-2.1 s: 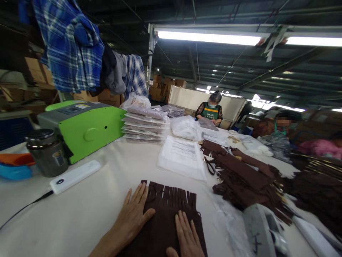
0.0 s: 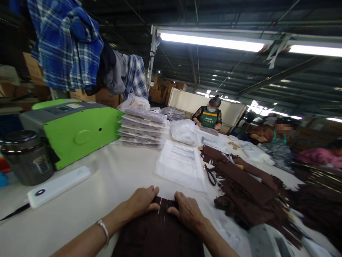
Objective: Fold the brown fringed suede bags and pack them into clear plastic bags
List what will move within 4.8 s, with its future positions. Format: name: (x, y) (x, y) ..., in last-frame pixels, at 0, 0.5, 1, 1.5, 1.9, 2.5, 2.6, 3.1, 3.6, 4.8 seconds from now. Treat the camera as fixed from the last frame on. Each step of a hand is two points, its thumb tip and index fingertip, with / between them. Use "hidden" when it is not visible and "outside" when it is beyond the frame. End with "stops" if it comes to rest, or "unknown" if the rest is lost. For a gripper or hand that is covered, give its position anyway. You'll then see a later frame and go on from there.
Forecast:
brown fringed suede bag: (160, 234) (156, 256) outside outside (145, 256) (161, 244) (160, 246) outside outside outside
left hand: (158, 205)/(158, 195) (156, 233)/(154, 234) (128, 250)/(140, 230) (126, 256)/outside (150, 202)/(155, 199) (162, 207)/(165, 201) (165, 205)/(164, 204) outside (151, 254)/(157, 216) outside
right hand: (170, 207)/(176, 202) (166, 246)/(173, 246) outside/(160, 244) outside outside (168, 212)/(167, 200) (167, 211)/(166, 204) outside outside/(159, 231) outside

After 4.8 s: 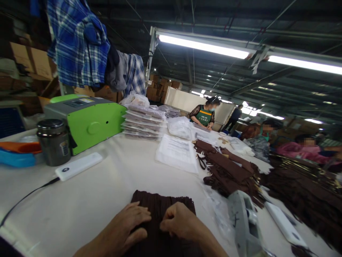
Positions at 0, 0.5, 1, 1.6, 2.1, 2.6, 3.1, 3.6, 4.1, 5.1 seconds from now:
brown fringed suede bag: (158, 228) (165, 230) (167, 231) (166, 230) (163, 225) (159, 225) (164, 227) (163, 227) (161, 227) (156, 230)
left hand: (144, 240)/(153, 219) (159, 205)/(161, 201) (149, 226)/(153, 227) (176, 199)/(182, 188) (177, 235)/(188, 216) (174, 230)/(183, 213) (176, 218)/(179, 221) (178, 218)/(191, 207) (181, 223)/(191, 204) (180, 235)/(184, 235)
right hand: (163, 223)/(163, 228) (186, 209)/(183, 213) (177, 205)/(172, 202) (196, 202)/(186, 194) (192, 214)/(182, 201) (195, 237)/(185, 234) (180, 211)/(178, 211) (196, 220)/(191, 220) (193, 219)/(192, 222) (178, 208)/(180, 193)

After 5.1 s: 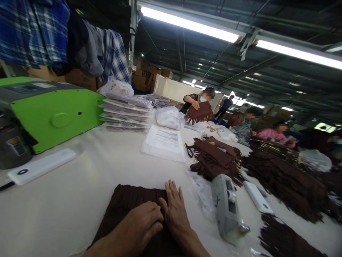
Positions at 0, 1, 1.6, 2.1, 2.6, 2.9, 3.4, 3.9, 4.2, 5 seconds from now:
brown fringed suede bag: (138, 225) (141, 225) (135, 221) (134, 223) (137, 225) (140, 227) (146, 219) (151, 204) (152, 209) (153, 205)
left hand: (162, 227)/(166, 226) (100, 201)/(107, 190) (117, 204)/(122, 192) (118, 192)/(113, 200) (121, 197)/(121, 183) (136, 220)/(138, 189) outside/(143, 204) (131, 254)/(145, 215) (141, 245)/(150, 216) (112, 209)/(115, 211)
right hand: (162, 199)/(165, 184) (172, 220)/(170, 222) (163, 209)/(163, 188) (160, 215)/(161, 190) (160, 216)/(160, 192) unknown

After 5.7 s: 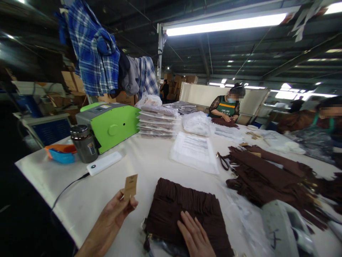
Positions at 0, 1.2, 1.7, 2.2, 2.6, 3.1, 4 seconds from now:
brown fringed suede bag: (184, 217) hidden hidden (180, 192) stops

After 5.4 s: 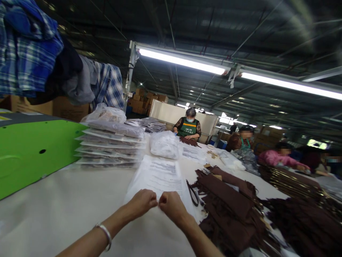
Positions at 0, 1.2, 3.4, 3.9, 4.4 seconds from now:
clear plastic bag with printed text: (159, 182) (156, 201) hidden outside outside
left hand: (154, 204)/(153, 206) (123, 200)/(119, 206) unknown
right hand: (162, 205)/(158, 205) (195, 221)/(196, 223) outside unknown

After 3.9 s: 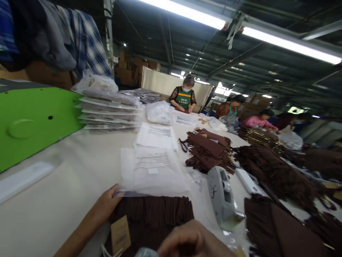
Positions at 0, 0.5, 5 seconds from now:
brown fringed suede bag: (152, 225) (152, 225) (147, 188)
clear plastic bag with printed text: (152, 171) (153, 171) (148, 182)
brown cardboard hang tag: (121, 235) (121, 235) (122, 181)
plastic-wrapped strap: (146, 253) (143, 221) (142, 186)
right hand: outside (152, 234)/(151, 208) (183, 202)/(187, 214)

